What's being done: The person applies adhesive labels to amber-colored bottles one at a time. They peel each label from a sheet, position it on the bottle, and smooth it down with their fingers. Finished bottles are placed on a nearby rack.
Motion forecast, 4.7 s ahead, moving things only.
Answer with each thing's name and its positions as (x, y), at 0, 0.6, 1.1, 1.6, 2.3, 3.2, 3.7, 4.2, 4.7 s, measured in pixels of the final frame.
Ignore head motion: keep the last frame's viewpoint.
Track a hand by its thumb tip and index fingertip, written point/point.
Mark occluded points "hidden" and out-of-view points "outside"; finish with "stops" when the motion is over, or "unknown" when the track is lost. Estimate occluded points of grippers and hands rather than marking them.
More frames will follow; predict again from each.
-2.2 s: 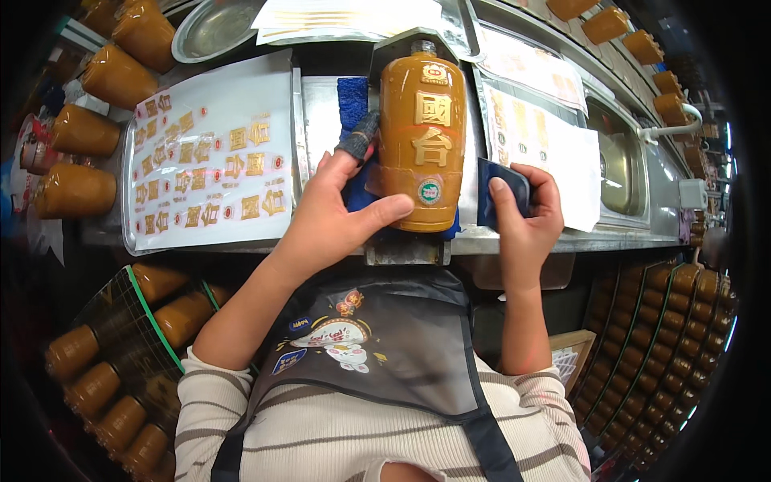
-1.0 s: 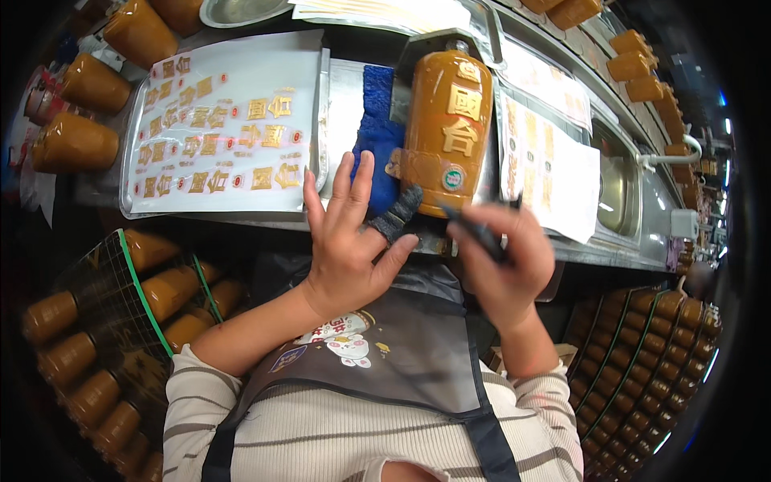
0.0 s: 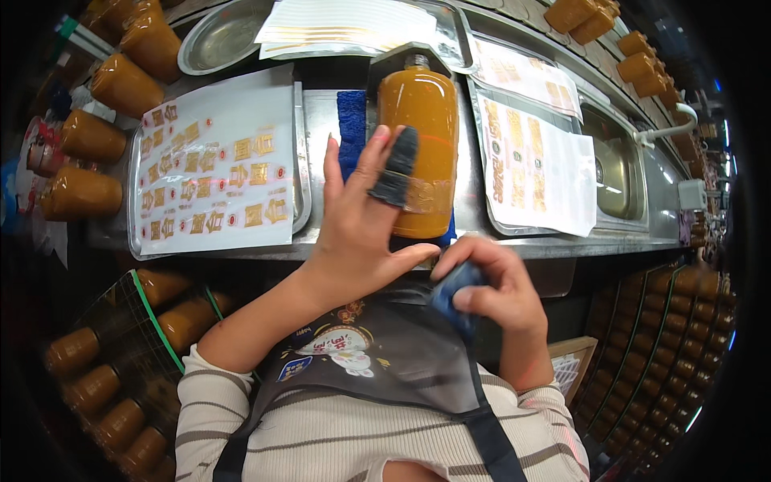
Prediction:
dark blue squeegee card: (458, 294) (477, 213) (464, 222) (444, 230) (479, 214) (490, 206) (452, 247) stops
left hand: (426, 239)/(411, 145) (417, 191)/(390, 133) (396, 174)/(386, 135) (418, 179)/(392, 142) (426, 231)/(428, 171) (409, 247)/(375, 142) (415, 190)/(381, 150) (419, 191)/(382, 144) (423, 228)/(380, 143)
right hand: (455, 296)/(438, 270) (463, 213)/(484, 195) (442, 225)/(446, 198) (437, 262)/(421, 250) (462, 216)/(478, 204) (492, 192)/(494, 177) (436, 199)/(455, 192) (448, 189)/(459, 183) (443, 192)/(455, 189)

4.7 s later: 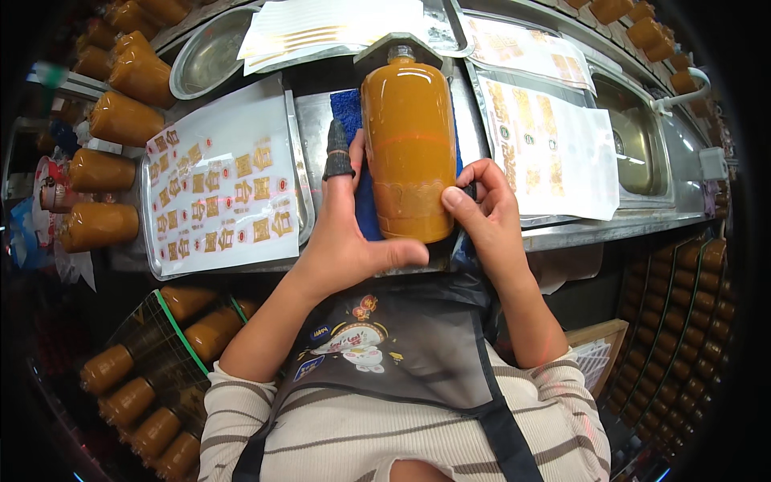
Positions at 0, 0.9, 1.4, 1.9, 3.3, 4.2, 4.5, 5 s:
dark blue squeegee card: (464, 251) (472, 219) (492, 194) (455, 249) hidden (478, 270) (458, 275) hidden
left hand: (424, 232)/(373, 145) (413, 237)/(365, 150) (416, 234)/(382, 149) (389, 229)/(408, 192) (421, 242)/(387, 157) (442, 177)/(390, 152) (422, 215)/(372, 188) (398, 240)/(366, 159)
right hand: (445, 190)/(459, 184) (461, 202)/(476, 187) (491, 178)/(496, 169) (447, 249)/(450, 239) (429, 251)/(426, 232) (483, 207)/(482, 190) (449, 209)/(456, 187) (437, 263)/(450, 239)

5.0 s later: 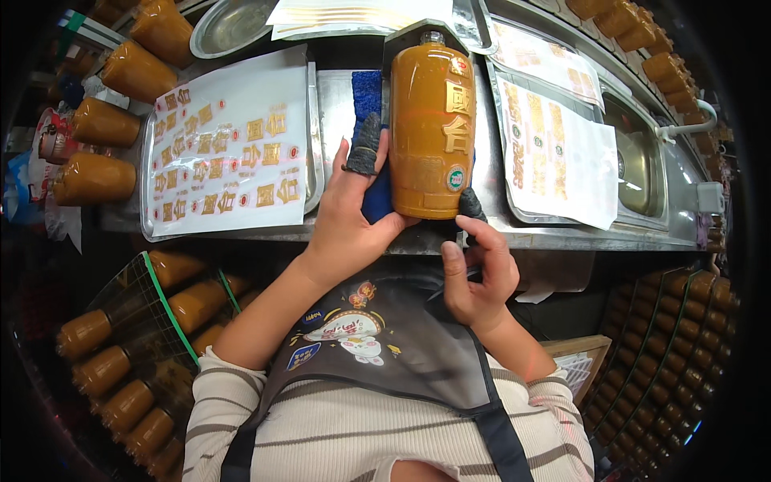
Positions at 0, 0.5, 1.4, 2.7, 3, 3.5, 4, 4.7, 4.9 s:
amber bottle with gold characters: (432, 128) (432, 126) (437, 105) (437, 105) (437, 105) (437, 105) (437, 105) (451, 120) (448, 119)
dark blue squeegee card: hidden hidden (510, 256) (533, 201) (497, 19) (607, 245) (499, 272) (482, 271) (478, 268)
thin gold strip label: hidden hidden (356, 29) (303, 13) outside (509, 145) (440, 197) (438, 202) (436, 202)
left hand: (405, 221)/(382, 135) (416, 215)/(410, 144) (290, 25)/(255, 21) outside outside (500, 122)/(460, 14) (407, 196)/(398, 180) (433, 200)/(391, 136) (435, 199)/(390, 137)
right hand: (444, 246)/(460, 221) (443, 226)/(465, 194) (523, 188)/(525, 176) (535, 133)/(534, 114) outside (571, 149)/(568, 166) (476, 209)/(482, 216) (460, 205)/(475, 211) (455, 202)/(474, 210)

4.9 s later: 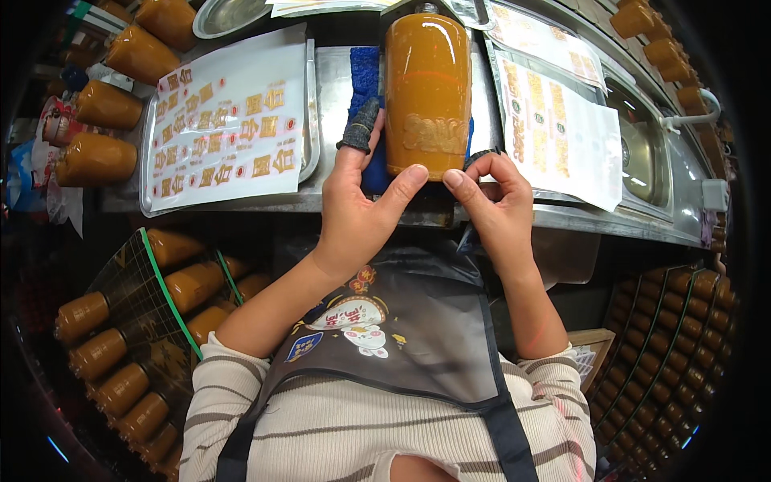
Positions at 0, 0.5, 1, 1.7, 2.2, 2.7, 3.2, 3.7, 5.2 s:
amber bottle with gold characters: (428, 95) (417, 96) (405, 96) (412, 97) (431, 94) (429, 92) stops
dark blue squeegee card: (467, 242) (470, 239) (473, 236) (473, 237) (480, 242) (476, 240) (489, 251) (491, 248) (468, 232)
thin gold strip label: (435, 175) (440, 174) (454, 171) (441, 167) (430, 172) (422, 171) (423, 178) (433, 173) (426, 175)
left hand: (422, 172)/(383, 111) (419, 173)/(380, 113) (411, 172)/(380, 118) (399, 215)/(374, 205) (399, 216)/(372, 204) (421, 201)/(424, 182) (389, 208)/(376, 173) (391, 213)/(379, 193) (407, 159)/(391, 116)
right hand: (447, 176)/(467, 184) (447, 174)/(467, 188) (450, 172)/(469, 187) (451, 171)/(468, 184) (462, 177)/(470, 185) (459, 179)/(463, 178) (467, 190)/(469, 192) (479, 180)/(482, 185) (448, 163)/(463, 175)

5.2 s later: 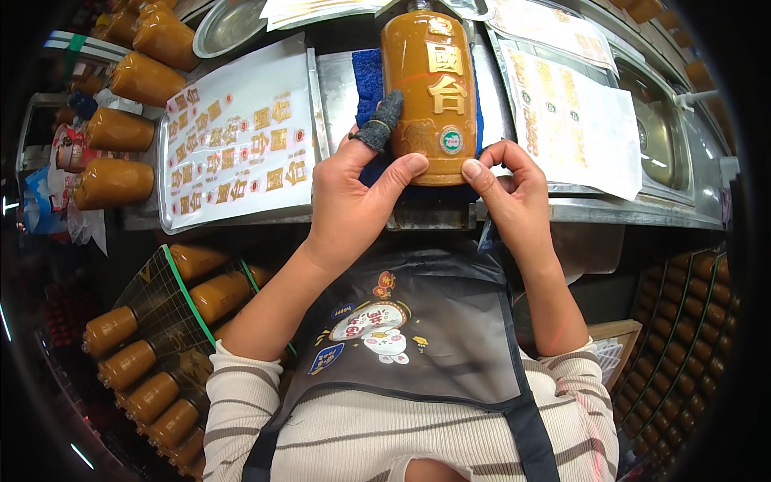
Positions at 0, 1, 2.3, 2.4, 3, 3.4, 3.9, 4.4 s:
dark blue squeegee card: (488, 236) (489, 236) (491, 238) (491, 237) (508, 243) (504, 236) (513, 245) (520, 243)
left hand: (420, 164)/(401, 121) (419, 163)/(404, 131) (420, 214)/(397, 192) (412, 213)/(389, 193) (415, 225)/(397, 205) (428, 215)/(426, 193) (410, 201)/(401, 149) (410, 210)/(412, 190)
right hand: (463, 164)/(480, 176) (465, 163)/(481, 177) (466, 165)/(479, 174) (466, 165)/(478, 173) (479, 178)/(482, 174) (476, 177)/(478, 176) (478, 186)/(484, 187) (486, 180)/(490, 182)

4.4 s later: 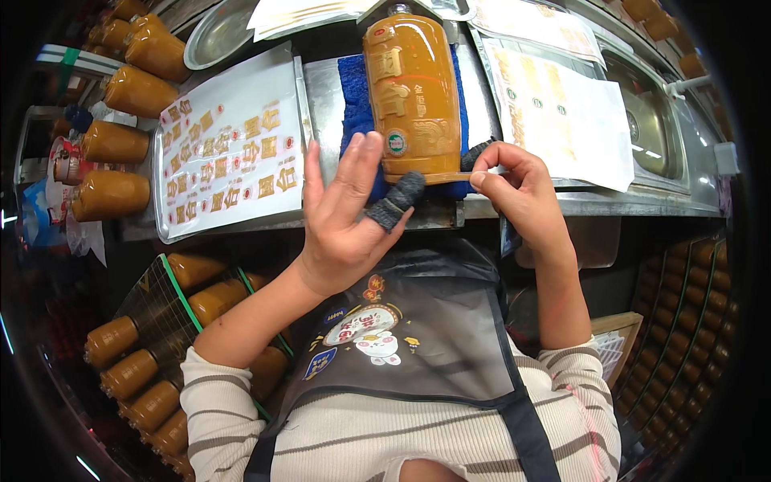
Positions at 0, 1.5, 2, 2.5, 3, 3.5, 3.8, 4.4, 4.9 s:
dark blue squeegee card: (510, 237) (496, 237) (509, 247) (497, 237) (493, 245) (498, 238) (491, 238) (446, 211) (448, 229)
thin gold strip label: (443, 177) (438, 179) (438, 183) (419, 182) (426, 184) (446, 179) (437, 181) (433, 182) (440, 180)
left hand: (398, 211)/(399, 190) (414, 181)/(422, 128) (396, 221)/(385, 189) (420, 201)/(431, 181) (392, 222)/(374, 178) (398, 211)/(413, 183) (420, 185)/(430, 143) (395, 222)/(385, 192) (400, 215)/(389, 195)
right hand: (472, 176)/(476, 179) (461, 180)/(466, 180) (480, 182)/(483, 184) (470, 173)/(471, 176) (462, 184)/(469, 184) (467, 179)/(470, 179) (462, 178)/(465, 178) (410, 182)/(466, 151) (423, 183)/(464, 155)

